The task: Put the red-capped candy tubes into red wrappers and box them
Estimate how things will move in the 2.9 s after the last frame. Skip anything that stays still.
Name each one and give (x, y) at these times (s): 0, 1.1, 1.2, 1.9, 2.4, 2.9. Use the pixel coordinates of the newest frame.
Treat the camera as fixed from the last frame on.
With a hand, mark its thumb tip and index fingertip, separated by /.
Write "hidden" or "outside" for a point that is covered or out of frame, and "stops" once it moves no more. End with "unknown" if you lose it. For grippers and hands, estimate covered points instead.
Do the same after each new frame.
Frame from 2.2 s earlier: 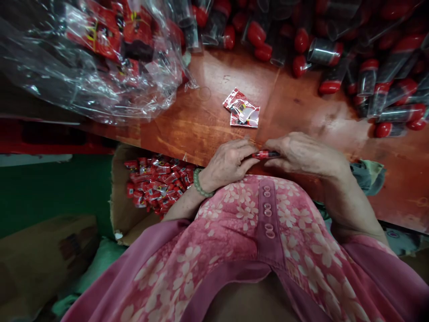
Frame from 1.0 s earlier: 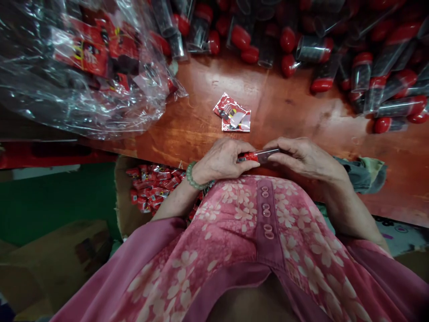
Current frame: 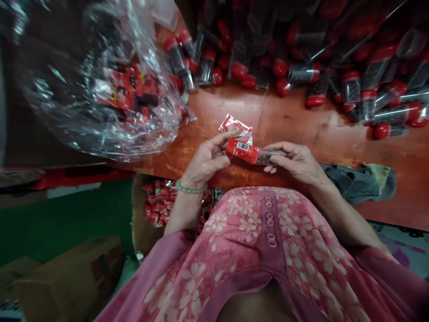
red-capped candy tube: (261, 157) (247, 148) (247, 146) (241, 141) (233, 149) hidden
red printed wrapper: (242, 150) (226, 133) (233, 134) (233, 134) (227, 144) hidden
left hand: (240, 161)/(245, 137) (240, 135)/(245, 136) (247, 138)/(255, 138) (248, 139)/(254, 144) (238, 155)/(251, 155) unknown
right hand: (267, 157)/(260, 152) (240, 156)/(241, 152) (240, 156)/(241, 153) (243, 154)/(252, 151) (232, 167)/(247, 162) (235, 147)/(237, 128)

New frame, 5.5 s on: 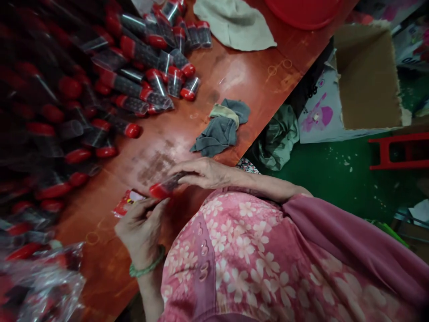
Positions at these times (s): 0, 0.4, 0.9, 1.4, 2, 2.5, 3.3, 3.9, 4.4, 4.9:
red-capped candy tube: (167, 186) (204, 167) (199, 183) (193, 184) (196, 185) (188, 185) (175, 186) (172, 185) (162, 191) hidden
red printed wrapper: (149, 211) (190, 190) (184, 197) (179, 200) (180, 202) (172, 204) (151, 204) (152, 198) (150, 198) hidden
left hand: (169, 197)/(164, 197) (193, 192)/(192, 194) (193, 194)/(192, 196) (190, 196)/(190, 198) (192, 195)/(194, 197) (183, 197)/(192, 195) (170, 190)/(185, 195) (154, 186)/(172, 190) (144, 189)/(169, 188) unknown
right hand: (179, 180)/(167, 179) (211, 167)/(201, 162) (207, 178)/(199, 178) (198, 180)/(191, 182) (195, 181)/(193, 182) (186, 182)/(186, 181) (176, 188)/(175, 187) (170, 192)/(168, 177) (168, 191)/(152, 179) (146, 203)/(142, 202)

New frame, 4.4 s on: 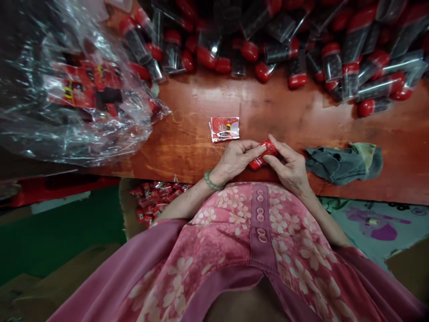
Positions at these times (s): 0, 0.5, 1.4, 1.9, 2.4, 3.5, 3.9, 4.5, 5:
red-capped candy tube: hidden hidden (259, 53) (254, 47) (260, 101) (255, 127) (273, 109) (246, 129) (246, 136)
red printed wrapper: (225, 129) (223, 130) (227, 127) (226, 126) (225, 128) (233, 138) (234, 138) (237, 146) (237, 154)
right hand: (264, 158)/(263, 134) (231, 139)/(226, 132) (257, 67)/(246, 55) (245, 48)/(242, 41) (263, 104)/(270, 72) (257, 135)/(254, 116) (274, 115)/(277, 86) (250, 133)/(243, 118) (244, 132)/(246, 124)

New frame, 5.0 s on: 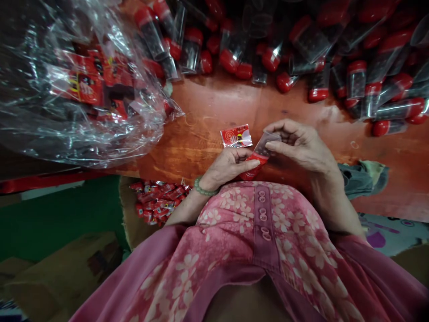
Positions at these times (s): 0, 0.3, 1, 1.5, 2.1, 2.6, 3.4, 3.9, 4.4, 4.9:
red-capped candy tube: (264, 149) (267, 151) (265, 150) (266, 151) (264, 152) (258, 160) hidden hidden hidden hidden
red printed wrapper: (253, 165) (255, 167) (256, 167) (258, 165) (259, 158) (258, 162) hidden hidden hidden hidden
left hand: (263, 164)/(264, 161) (265, 163)/(265, 164) (272, 159)/(263, 166) (276, 160)/(265, 165) (275, 144)/(270, 154) (273, 148)/(265, 157) (215, 167)/(211, 149) (233, 145)/(238, 141) (240, 144)/(237, 143) (236, 138)/(236, 141)
right hand: (264, 146)/(264, 136) (265, 150)/(268, 141) (264, 152)/(266, 139) (268, 152)/(271, 142) (266, 151)/(258, 137) (257, 162)/(250, 143) (244, 144)/(237, 140) (243, 139)/(239, 136) (244, 89)/(255, 68) (244, 72)/(261, 52)

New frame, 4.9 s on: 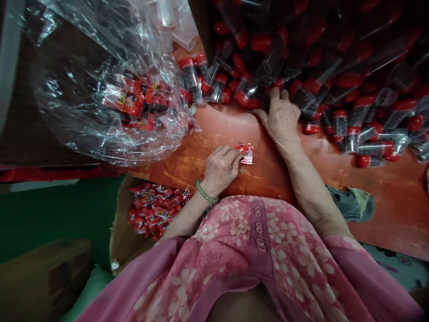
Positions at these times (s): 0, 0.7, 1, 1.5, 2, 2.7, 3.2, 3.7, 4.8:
red-capped candy tube: hidden (271, 157) (269, 166) (267, 173) (269, 174) (265, 176) (263, 179) (261, 159) (259, 158)
red printed wrapper: (244, 153) (249, 161) (249, 167) (250, 175) (250, 178) (254, 178) (252, 180) (245, 151) (250, 148)
left hand: (242, 156)/(241, 157) (253, 166)/(248, 165) (255, 170)/(251, 169) (256, 175)/(254, 175) (256, 177)/(254, 178) (261, 183)/(262, 183) (262, 185)/(260, 187) (250, 161)/(252, 160) (265, 155)/(266, 162)
right hand: (254, 106)/(268, 94) (283, 163)/(273, 154) (279, 170)/(266, 161) (276, 171)/(264, 167) (275, 172)/(264, 170) (270, 174)/(259, 173) (267, 176)/(259, 177) (266, 161)/(259, 155) (255, 165)/(265, 153)

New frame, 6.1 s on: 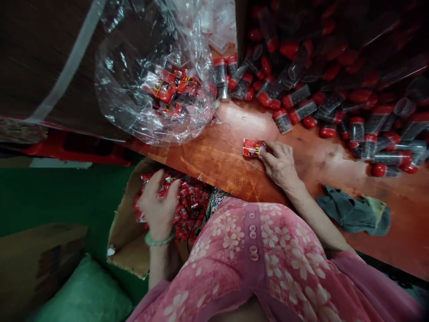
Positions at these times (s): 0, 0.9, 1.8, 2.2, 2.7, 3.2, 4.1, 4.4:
red-capped candy tube: (282, 121) (280, 120) (286, 162) (280, 167) (280, 166) (282, 168) (281, 169) (275, 167)
red printed wrapper: (254, 148) (256, 147) (263, 162) (263, 168) (263, 166) (264, 169) (267, 170) (262, 168)
left hand: (182, 183)/(168, 172) (261, 153)/(262, 151) (267, 165)/(265, 164) (269, 170)/(268, 170) (272, 168)/(273, 168) (270, 167)/(273, 169) (275, 175)/(274, 179) (273, 168)/(269, 178)
right hand: (261, 156)/(257, 153) (275, 130)/(283, 120) (289, 169)/(280, 158) (285, 171)/(273, 165) (283, 169)/(271, 164) (285, 172)/(273, 168) (280, 171)/(269, 171) (278, 170)/(267, 166)

